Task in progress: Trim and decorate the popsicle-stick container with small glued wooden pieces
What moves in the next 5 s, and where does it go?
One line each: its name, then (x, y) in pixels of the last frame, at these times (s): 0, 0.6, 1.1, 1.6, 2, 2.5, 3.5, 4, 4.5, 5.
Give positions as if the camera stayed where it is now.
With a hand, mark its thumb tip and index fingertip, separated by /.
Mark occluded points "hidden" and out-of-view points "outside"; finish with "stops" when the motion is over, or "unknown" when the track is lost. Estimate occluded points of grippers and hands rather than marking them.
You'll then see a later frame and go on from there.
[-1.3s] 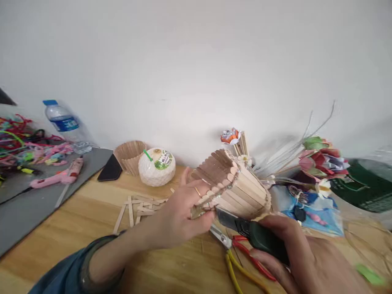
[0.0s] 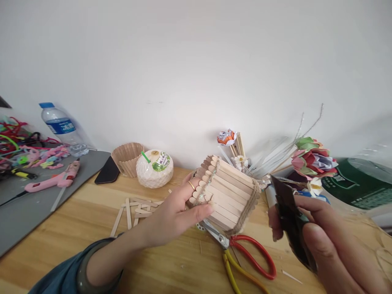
popsicle-stick container with twine trim: (224, 194) (225, 186) (228, 187) (225, 185) (225, 186) (225, 187) (228, 189) stops
dark green utility knife: (297, 229) (276, 249) (286, 256) (296, 260) (294, 258) (297, 254) (311, 264) (301, 258) (300, 258) (305, 254)
left hand: (214, 207)/(220, 176) (219, 215)/(217, 177) (217, 216)/(223, 198) (211, 214)/(215, 213) (213, 213)/(220, 205) (216, 214)/(217, 186) (219, 216)/(208, 172) (219, 219)/(225, 200) (219, 219)/(228, 203) (219, 221)/(227, 204)
right hand: (304, 222)/(276, 209) (266, 244)/(254, 225) (258, 243)/(251, 224) (258, 245)/(254, 232) (251, 241)/(253, 228) (249, 236)/(248, 216) (282, 253)/(260, 223) (258, 241)/(249, 227) (258, 240)/(250, 232) (258, 237)/(250, 229)

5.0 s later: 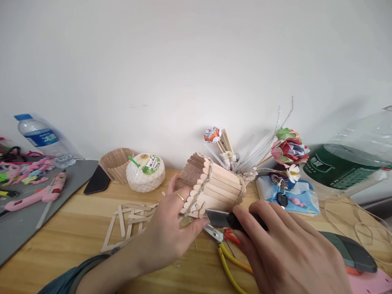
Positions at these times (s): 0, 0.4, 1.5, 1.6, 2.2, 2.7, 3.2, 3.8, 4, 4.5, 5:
popsicle-stick container with twine trim: (212, 186) (211, 187) (215, 189) (215, 189) (217, 189) (216, 189) (214, 189) (216, 192) (216, 193) (217, 196) (212, 189)
dark green utility knife: (282, 234) (281, 231) (283, 242) (281, 243) (290, 244) (290, 243) (288, 240) (281, 230) stops
left hand: (205, 214)/(212, 198) (206, 212)/(212, 196) (210, 215)/(205, 181) (210, 217)/(209, 186) (210, 217)/(217, 196) (208, 218)/(215, 202) (206, 217)/(210, 206) (209, 218)/(206, 184) (209, 218)/(204, 184) (211, 218)/(206, 187) (211, 209)/(205, 178)
right hand: (241, 225)/(235, 219) (244, 223)/(236, 215) (252, 231)/(244, 212) (248, 231)/(245, 217) (253, 233)/(249, 230) (251, 233)/(247, 229) (249, 231)/(249, 231) (248, 224)/(246, 219) (243, 222)/(244, 218) (252, 226)/(251, 212) (246, 223)/(251, 219)

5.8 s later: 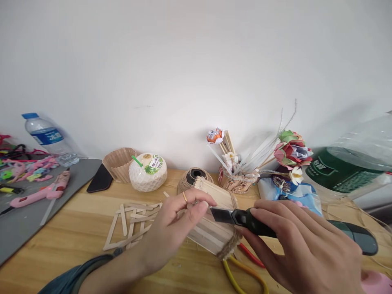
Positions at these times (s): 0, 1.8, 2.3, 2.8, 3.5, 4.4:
popsicle-stick container with twine trim: (213, 219) (206, 231) (205, 232) (205, 235) (212, 185) (206, 203)
dark green utility knife: (288, 227) hidden hidden (242, 275) (277, 242) (270, 227)
left hand: (207, 203)/(215, 206) (198, 206)/(195, 215) (200, 206)/(193, 215) (201, 207)/(193, 213) (197, 180)/(190, 170) (218, 215)/(216, 182)

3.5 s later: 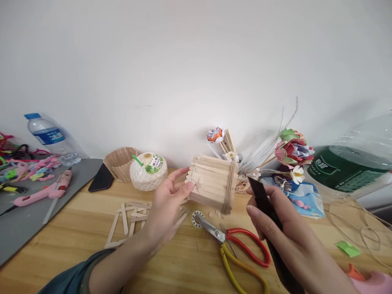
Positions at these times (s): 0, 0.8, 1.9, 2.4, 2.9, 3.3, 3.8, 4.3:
popsicle-stick container with twine trim: (212, 185) (205, 202) (201, 189) (201, 190) (202, 190) (201, 190) (200, 189) (198, 188)
dark green utility knife: (277, 241) (270, 226) (284, 237) (291, 240) (298, 245) (297, 246) stops
left hand: (197, 179)/(190, 169) (218, 214)/(216, 181) (214, 213)/(216, 198) (216, 213)/(213, 192) (218, 215)/(219, 189) (218, 212)/(219, 188) (218, 213)/(221, 194) (215, 210)/(216, 192)
right hand: (249, 204)/(248, 200) (239, 216)/(239, 208) (239, 228)/(246, 239) (242, 227)/(247, 239) (243, 225)/(247, 235) stops

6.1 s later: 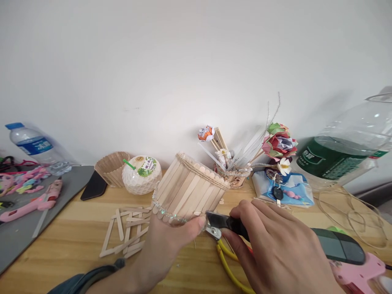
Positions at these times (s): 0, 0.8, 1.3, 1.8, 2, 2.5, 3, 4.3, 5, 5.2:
popsicle-stick container with twine trim: (189, 189) (200, 197) (208, 215) (208, 217) (208, 217) (200, 200) (209, 225) (207, 231) (206, 205) (205, 200)
dark green utility knife: (279, 234) (273, 223) (266, 221) (263, 222) (266, 221) (282, 213) (262, 214) (274, 211) (257, 230) (260, 233)
left hand: (206, 211)/(206, 192) (205, 204)/(200, 183) (202, 204)/(205, 191) (204, 207)/(204, 215) (204, 204)/(202, 216) (183, 187)/(184, 199) (182, 189)/(184, 211) (191, 195)/(193, 211) (197, 213)/(191, 197) (194, 213)/(192, 198)
right hand: (230, 222)/(238, 231) (234, 214)/(239, 212) (226, 213)/(230, 213) (219, 215)/(222, 214) (220, 213)/(224, 212) (236, 205)/(244, 200) (227, 201)/(225, 182) (243, 188)/(246, 195) (226, 229)/(228, 226) (224, 228)/(225, 227)

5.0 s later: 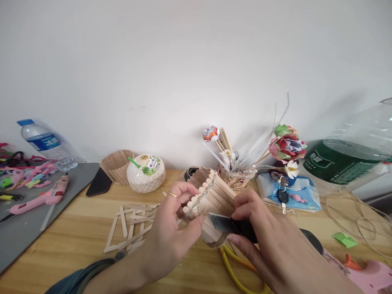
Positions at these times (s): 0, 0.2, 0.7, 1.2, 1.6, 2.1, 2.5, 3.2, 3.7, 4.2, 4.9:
popsicle-stick container with twine trim: (211, 206) (211, 201) (211, 193) (214, 197) (214, 199) (214, 200) (214, 200) (213, 198) (213, 198) (215, 192) (216, 187)
dark green utility knife: (265, 233) (267, 236) (272, 238) (274, 235) (273, 235) (274, 234) (275, 236) (270, 230) (270, 232) (269, 244) (274, 252)
left hand: (202, 213)/(197, 197) (200, 213)/(198, 198) (199, 217)/(200, 204) (201, 215)/(195, 205) (201, 216)/(191, 207) (204, 217)/(191, 204) (202, 214)/(193, 205) (203, 215)/(188, 202) (203, 217)/(190, 206) (202, 216)/(188, 205) (202, 219)/(192, 212)
right hand: (232, 230)/(235, 227) (230, 229)/(231, 228) (230, 233)/(235, 236) (234, 226)/(235, 226) (236, 223)/(239, 224) (235, 229)/(238, 225) (233, 228)/(235, 228) (234, 226)/(237, 224) (233, 223)/(234, 224) (239, 234)/(233, 233) (243, 234)/(234, 242)

